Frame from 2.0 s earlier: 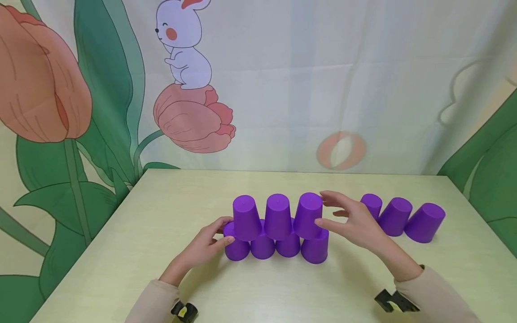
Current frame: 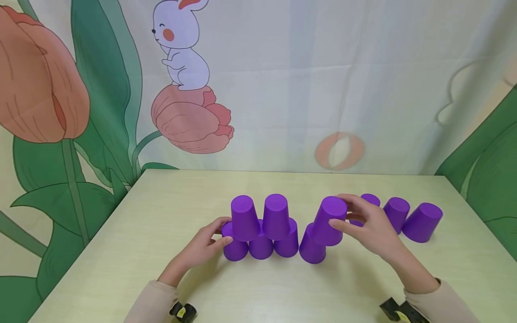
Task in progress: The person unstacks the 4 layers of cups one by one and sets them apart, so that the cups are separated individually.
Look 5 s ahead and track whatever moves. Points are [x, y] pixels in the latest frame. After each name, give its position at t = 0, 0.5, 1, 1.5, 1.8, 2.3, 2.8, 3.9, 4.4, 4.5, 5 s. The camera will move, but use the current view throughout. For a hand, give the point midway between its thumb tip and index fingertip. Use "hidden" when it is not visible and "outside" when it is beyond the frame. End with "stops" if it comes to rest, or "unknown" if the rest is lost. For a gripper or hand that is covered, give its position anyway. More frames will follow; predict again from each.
purple plastic cup: [330, 221] [343, 225] [358, 228] [370, 234] [378, 236] [396, 236] [414, 234] [455, 230] [454, 235] stops
right hand: [326, 206] [338, 209] [352, 213] [363, 216] [370, 218] [390, 217] [405, 217] [443, 214] [447, 219] [449, 220] [454, 215]

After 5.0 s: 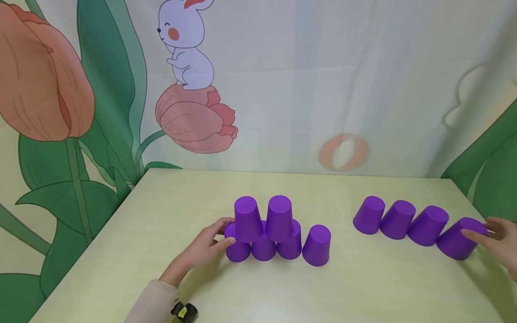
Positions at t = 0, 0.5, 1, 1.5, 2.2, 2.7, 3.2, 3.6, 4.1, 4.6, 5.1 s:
right hand: [460, 219] [465, 215] [452, 215] [421, 213] [382, 209] [359, 207] [338, 208] [325, 203] [308, 197] [292, 198] [278, 203]

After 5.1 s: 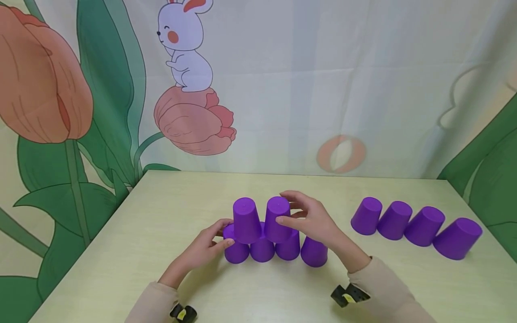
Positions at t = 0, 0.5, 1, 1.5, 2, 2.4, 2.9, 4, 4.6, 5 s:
purple plastic cup: [278, 219] [279, 219] [284, 219] [293, 220] [305, 220] [318, 219] [337, 219] [388, 233] [413, 241] [429, 248]
right hand: [277, 203] [276, 205] [282, 205] [292, 207] [303, 206] [315, 205] [334, 205] [382, 216] [405, 225] [419, 231]

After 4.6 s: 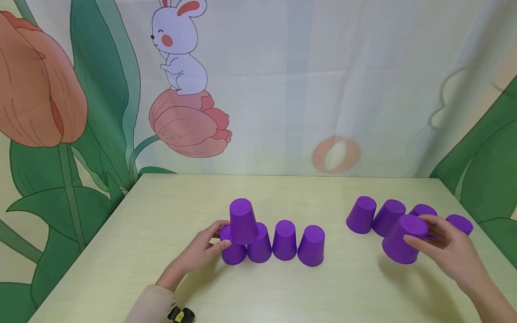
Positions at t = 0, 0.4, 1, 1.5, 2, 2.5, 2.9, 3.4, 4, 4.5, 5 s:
purple plastic cup: [405, 239] [420, 245] [439, 252] [444, 255] stops
right hand: [399, 223] [412, 229] [427, 235] [437, 237] [442, 237] [448, 219] [427, 216] [397, 211] [361, 211] [337, 210] [316, 209]

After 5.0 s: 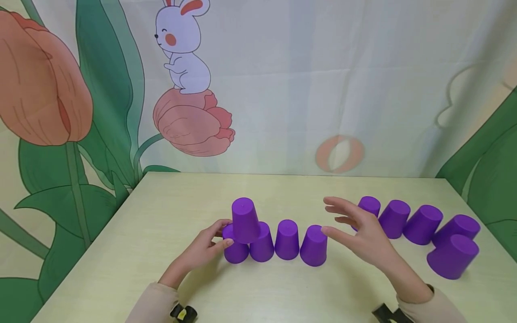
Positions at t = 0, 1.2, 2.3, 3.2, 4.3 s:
purple plastic cup: [246, 220] [246, 220] [245, 219] [253, 222] [282, 227]
right hand: [318, 209] [267, 204] [242, 206] [249, 208] [277, 213]

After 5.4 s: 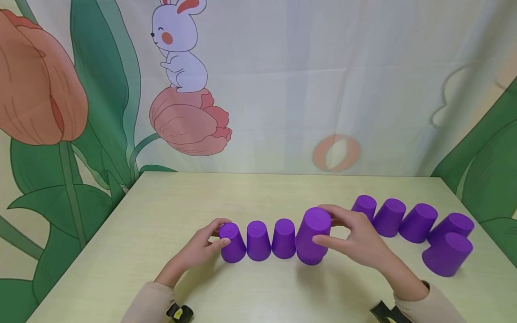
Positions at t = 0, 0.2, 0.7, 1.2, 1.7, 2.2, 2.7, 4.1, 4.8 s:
purple plastic cup: [313, 232] [322, 233] [343, 230] [368, 230] [390, 232] [402, 233] [406, 234] [416, 238] [416, 238]
right hand: [309, 220] [316, 220] [338, 217] [364, 216] [385, 217] [395, 218] [398, 222] [396, 217] [352, 224]

